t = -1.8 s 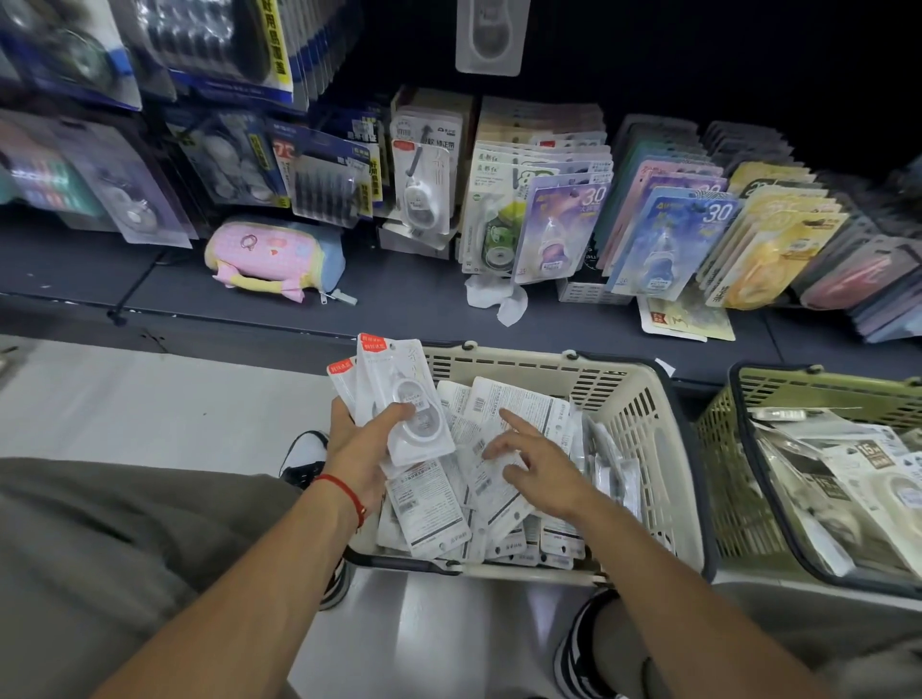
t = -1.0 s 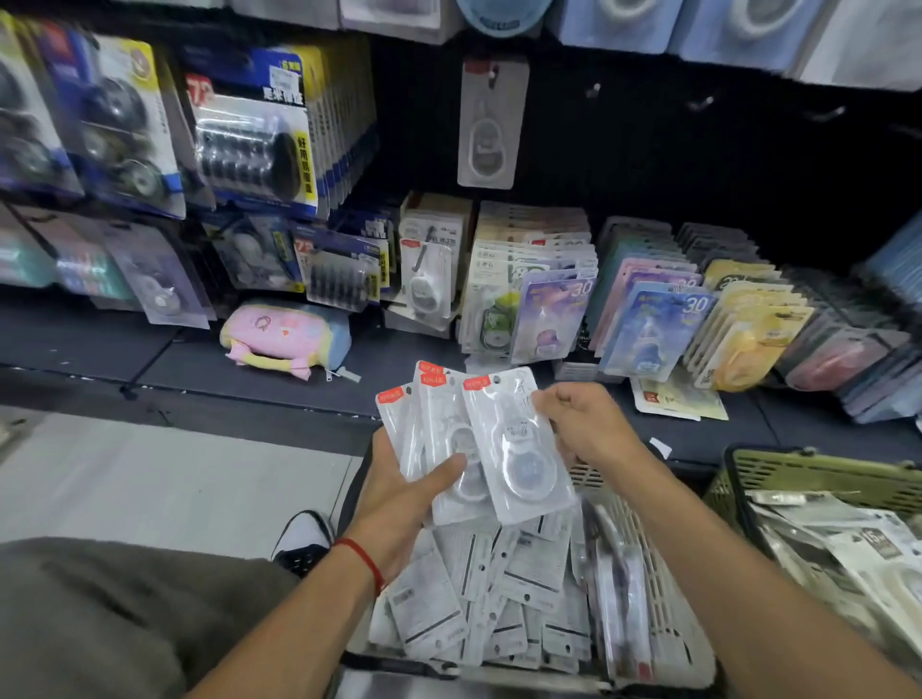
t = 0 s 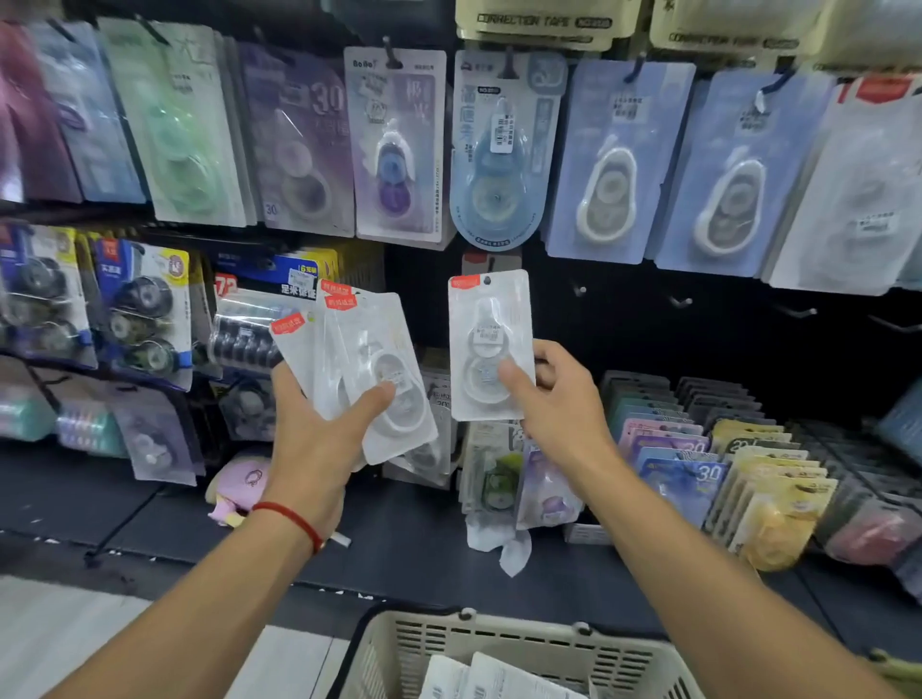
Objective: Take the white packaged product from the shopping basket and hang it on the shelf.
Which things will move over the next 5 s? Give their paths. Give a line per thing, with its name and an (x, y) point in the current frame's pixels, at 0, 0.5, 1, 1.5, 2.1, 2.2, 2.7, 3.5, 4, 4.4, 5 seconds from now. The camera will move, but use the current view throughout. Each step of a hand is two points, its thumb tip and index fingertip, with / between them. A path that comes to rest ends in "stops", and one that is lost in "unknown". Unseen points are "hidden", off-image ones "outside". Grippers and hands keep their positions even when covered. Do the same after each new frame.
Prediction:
white correction tape pack: (490, 346) (481, 310) hidden hidden hidden hidden hidden hidden hidden hidden hidden
white correction tape pack: (386, 375) (423, 392) (502, 349) (490, 344) hidden hidden hidden hidden hidden hidden hidden
white correction tape pack: (333, 360) (375, 379) (394, 379) (389, 368) (495, 355) (495, 346) (487, 345) hidden hidden hidden hidden
white correction tape pack: (300, 353) (350, 373) (337, 366) (327, 353) (393, 391) (390, 386) (370, 369) (487, 348) (489, 345) (485, 334) (485, 334)
left hand: (390, 386)/(330, 346) (427, 408)/(379, 362) (398, 381)/(351, 351) (397, 378)/(349, 347) (413, 409)/(381, 353) (414, 400)/(379, 347) (400, 397)/(363, 342) (474, 434)/(450, 365) (468, 435)/(468, 358) (395, 424)/(394, 359) (313, 442)/(325, 373)
right hand: (502, 358)/(505, 349) (458, 438)/(455, 432) (515, 399)/(519, 389) (513, 395)/(533, 378) (509, 377)/(513, 364) (507, 367)/(510, 353) (503, 353)/(509, 353) (503, 375)/(506, 370) (505, 366)/(506, 364) (498, 403)/(518, 358) (484, 386)/(466, 336)

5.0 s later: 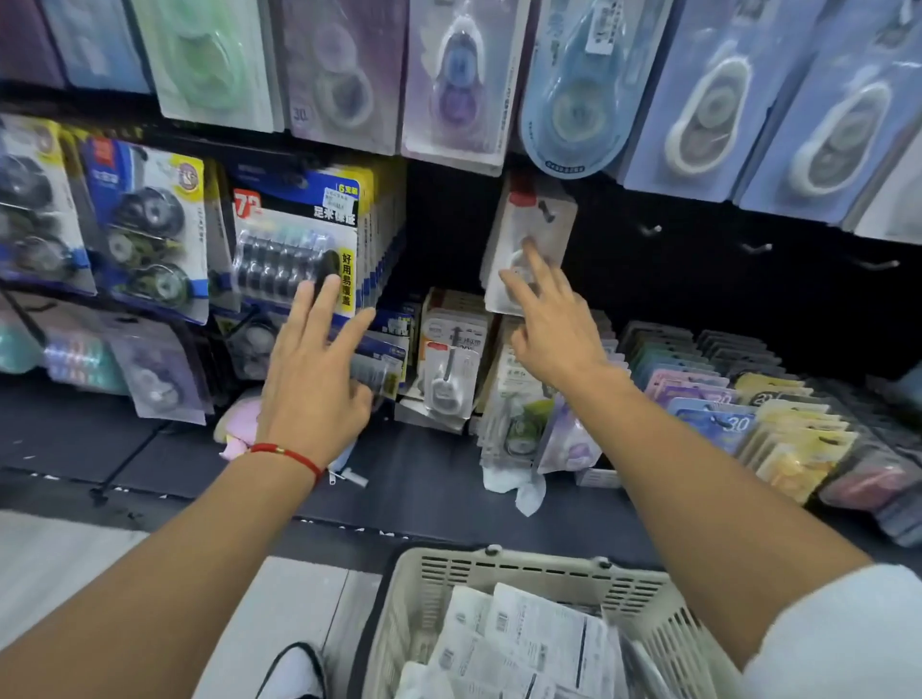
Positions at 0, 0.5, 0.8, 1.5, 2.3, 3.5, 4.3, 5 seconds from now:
white correction tape pack: hidden hidden hidden hidden hidden hidden (529, 501) (559, 290)
white correction tape pack: hidden hidden hidden hidden hidden outside (479, 502) (450, 301)
white correction tape pack: hidden hidden hidden (531, 651) (466, 663) (462, 637) (443, 481) (381, 276)
white correction tape pack: hidden hidden hidden hidden (429, 626) (431, 638) (413, 478) (347, 265)
left hand: (352, 383)/(364, 309) (423, 624)/(465, 595) outside/(505, 693) outside/(496, 641) (455, 698)/(445, 648) outside/(469, 658) (501, 539)/(461, 479) (452, 337)/(391, 282)
right hand: (525, 330)/(508, 276) (582, 631)/(575, 597) (577, 672)/(567, 625) (561, 628)/(548, 593) outside/(554, 688) outside (564, 448)/(556, 454) (561, 297)/(565, 284)

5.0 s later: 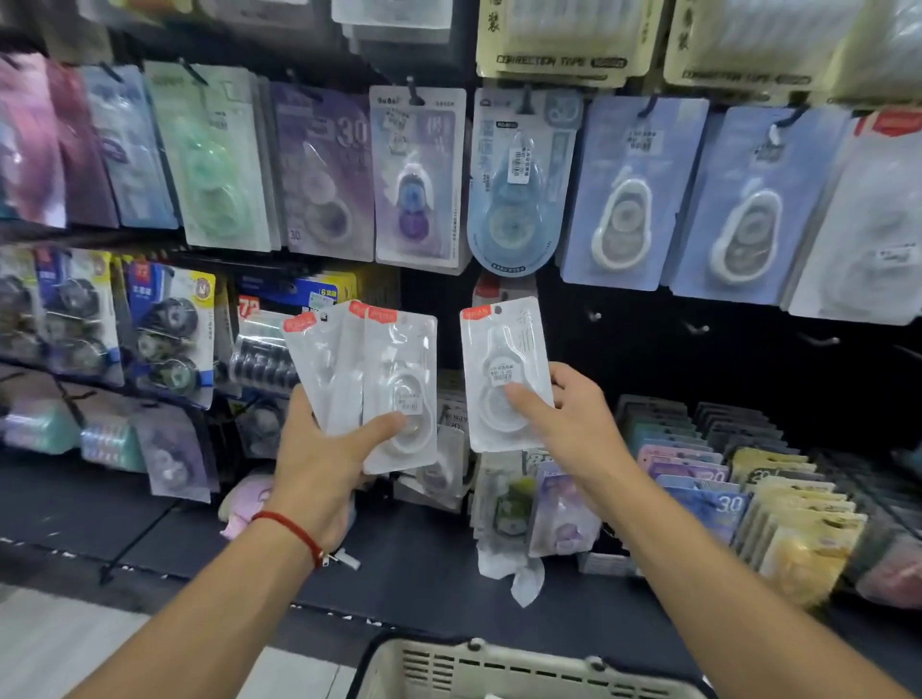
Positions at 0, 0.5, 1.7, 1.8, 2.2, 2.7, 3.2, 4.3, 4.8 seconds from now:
white correction tape pack: (507, 375) (495, 343) hidden hidden hidden hidden hidden hidden hidden
white correction tape pack: (399, 389) (422, 388) (510, 329) (510, 329) hidden hidden hidden hidden hidden
white correction tape pack: (347, 368) (369, 366) (452, 401) (462, 396) (501, 372) (503, 350) (503, 350) hidden hidden
white correction tape pack: (313, 360) (331, 367) (392, 379) (396, 382) (404, 397) (394, 395) (427, 397) (489, 369) (489, 369)
left hand: (405, 420)/(356, 372) (425, 421)/(380, 369) (462, 429)/(438, 389) (465, 425)/(440, 388) (429, 417)/(414, 380) (419, 419)/(404, 387) (447, 422)/(424, 404) (473, 445)/(481, 379) (471, 487)/(487, 428)
right hand: (506, 382)/(513, 369) (490, 391)/(502, 375) (467, 414)/(468, 420) (477, 405)/(479, 405) (509, 368)/(519, 367) (482, 439)/(479, 379) (460, 413)/(460, 401) (516, 423)/(509, 361) (564, 481)/(541, 452)

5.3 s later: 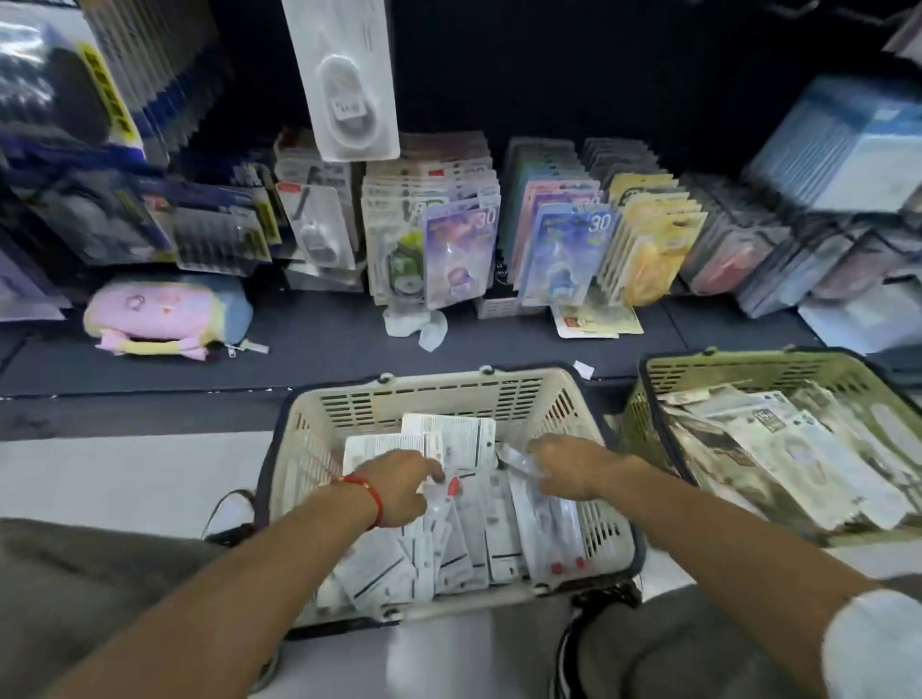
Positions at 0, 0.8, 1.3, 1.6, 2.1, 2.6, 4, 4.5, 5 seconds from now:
white correction tape pack: hidden hidden hidden hidden hidden hidden (443, 415) (370, 315) (463, 105)
white correction tape pack: hidden hidden hidden hidden hidden (503, 442) (399, 443) (300, 331) (325, 91)
white correction tape pack: hidden (532, 517) (547, 528) (494, 440) (399, 495) (384, 482) (348, 440) (257, 318) (209, 15)
white correction tape pack: hidden (476, 420) (419, 484) (409, 486) hidden hidden (327, 431) (250, 305) (186, 40)
left hand: (417, 495)/(438, 473) (482, 486)/(463, 419) (410, 506)/(415, 478) (409, 473)/(404, 474) (422, 507)/(404, 478) (404, 502)/(387, 473) (416, 457)/(374, 427) (369, 364)/(333, 318) (338, 144)/(290, 95)
right hand: (542, 480)/(528, 445) (500, 397)/(492, 411) (547, 519)/(519, 487) (508, 429)/(525, 438) (490, 480)/(500, 445) (509, 425)/(503, 431) (454, 410)/(470, 416) (384, 316)/(398, 293) (481, 105)/(475, 119)

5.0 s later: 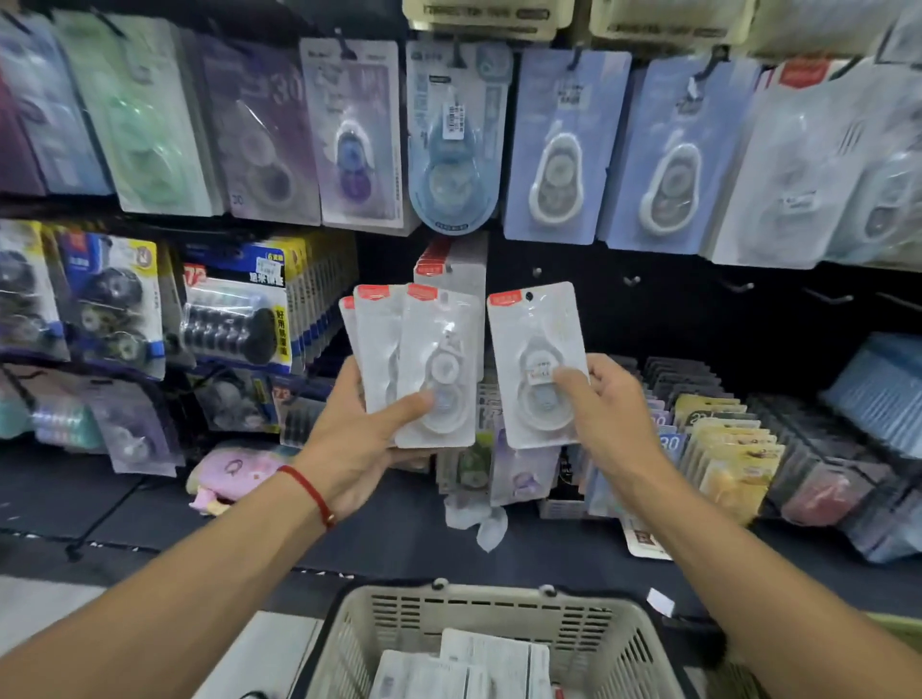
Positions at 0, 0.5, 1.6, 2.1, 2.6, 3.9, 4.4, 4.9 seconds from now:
white correction tape pack: (540, 365) (544, 333) (510, 260) (510, 260) hidden hidden hidden hidden
white correction tape pack: (438, 366) (424, 350) (544, 332) (538, 326) (520, 300) hidden hidden hidden
white correction tape pack: (377, 346) (363, 336) (428, 371) (424, 367) (458, 376) hidden hidden hidden
white correction tape pack: (349, 324) (331, 320) (370, 342) (366, 338) (399, 359) (518, 348) (536, 337) (518, 311)
left hand: (439, 397)/(408, 350) (443, 386)/(391, 344) (445, 399)/(421, 354) (444, 396)/(418, 351) (469, 405)/(446, 362) (486, 430)/(470, 366) (500, 433)/(484, 359) (459, 401)/(464, 331)
right hand: (555, 365)/(549, 373) (561, 328)/(551, 345) (549, 356)/(556, 349) (551, 353)/(561, 346) (481, 406)/(478, 397) (527, 375)/(530, 372) (551, 348)/(547, 335) (518, 363)/(513, 315)

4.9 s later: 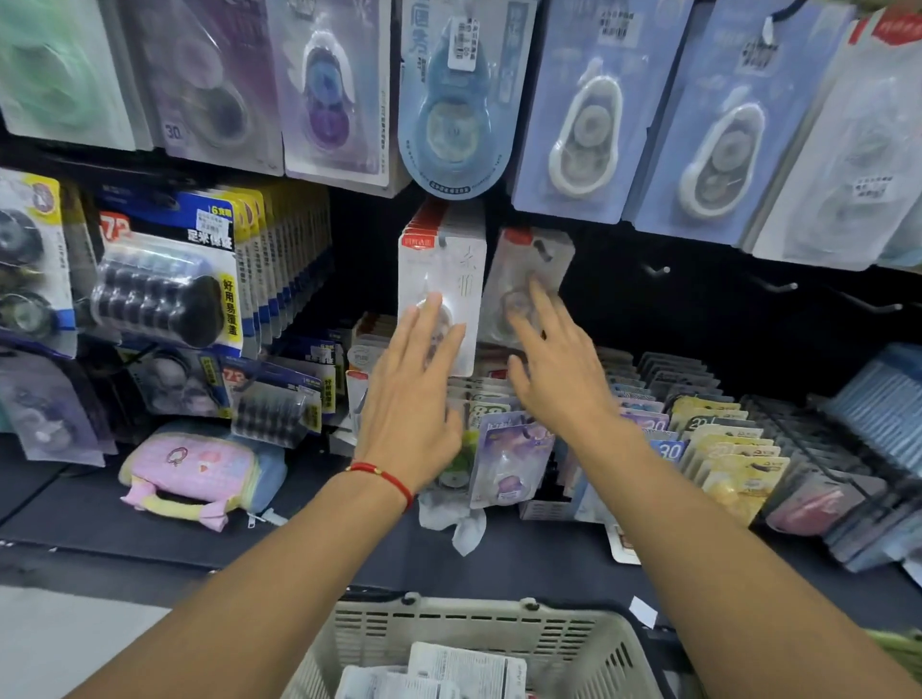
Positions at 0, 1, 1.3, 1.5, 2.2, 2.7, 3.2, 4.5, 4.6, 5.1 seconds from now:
white correction tape pack: hidden hidden hidden hidden (385, 687) (367, 672) outside outside outside outside
left hand: (447, 401)/(457, 318) outside outside outside outside/(375, 661) (358, 688)/(368, 659) outside outside/(309, 685) outside/(339, 690) outside
right hand: (514, 356)/(512, 301) outside outside outside (473, 684)/(457, 670) (469, 666)/(452, 659) (440, 676)/(424, 657) (481, 658)/(470, 655) (450, 677)/(440, 669) outside

